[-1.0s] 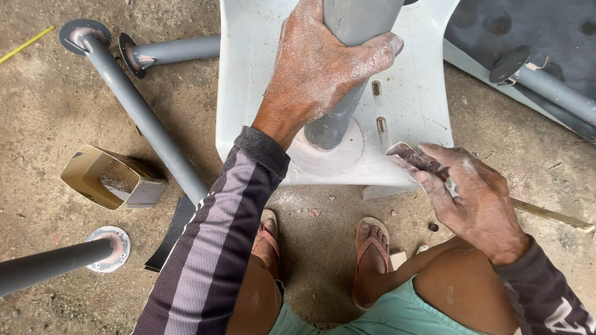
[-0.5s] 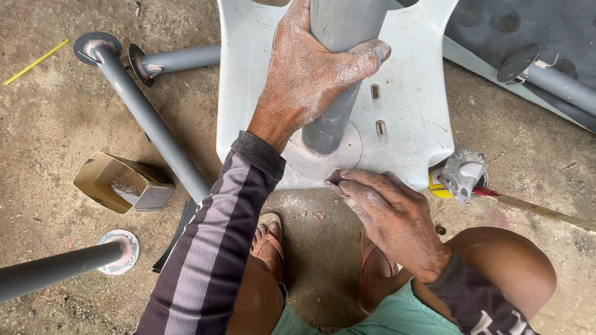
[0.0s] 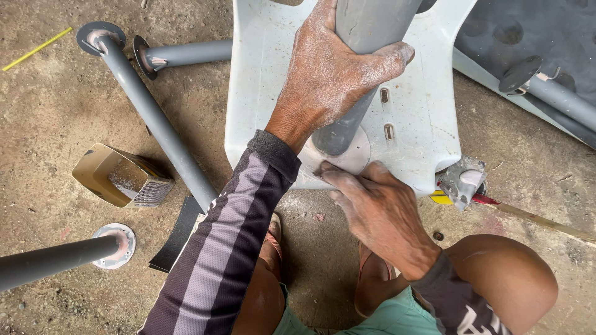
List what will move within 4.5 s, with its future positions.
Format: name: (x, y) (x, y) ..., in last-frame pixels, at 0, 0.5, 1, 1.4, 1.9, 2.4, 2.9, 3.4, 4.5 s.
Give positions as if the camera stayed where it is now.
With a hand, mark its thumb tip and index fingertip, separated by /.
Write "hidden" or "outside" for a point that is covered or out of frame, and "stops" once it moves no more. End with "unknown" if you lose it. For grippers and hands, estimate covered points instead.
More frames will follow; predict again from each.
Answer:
folded piece of sandpaper: (323, 171) (306, 166) (316, 169) (351, 171) (326, 176) (301, 175) (322, 170) (368, 161) (310, 163)
left hand: (407, 60)/(377, 7) (410, 63)/outside (411, 66)/outside (405, 62)/outside (400, 57)/outside (405, 60)/outside (409, 63)/outside (411, 57)/outside (410, 60)/(370, 0)
right hand: (342, 199)/(332, 171) (316, 204)/(308, 174) (354, 193)/(324, 166) (374, 205)/(347, 169) (352, 202)/(330, 172) (355, 191)/(311, 170) (370, 192)/(327, 171) (387, 192)/(353, 165) (334, 197)/(321, 172)

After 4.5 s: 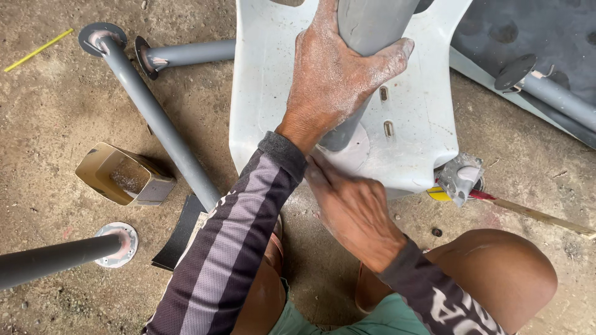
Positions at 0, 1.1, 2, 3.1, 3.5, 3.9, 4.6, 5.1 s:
gray metal pipe with round base plate: (358, 67) (358, 62) (357, 68) (356, 68) (356, 66) (362, 63) (369, 64) (361, 65)
folded piece of sandpaper: (311, 160) hidden (348, 162) (317, 172) (307, 158) (312, 160) (322, 165) hidden
left hand: (407, 58)/(369, 1) (410, 55)/outside (408, 59)/outside (404, 62)/outside (405, 59)/outside (413, 57)/outside (413, 58)/outside (413, 59)/outside
right hand: (335, 192)/(321, 169) (334, 178)/(315, 157) (380, 192)/(343, 160) (359, 200)/(327, 171) (331, 193)/(313, 157) (331, 182)/(316, 155) (340, 184)/(321, 157) (329, 186)/(319, 160)

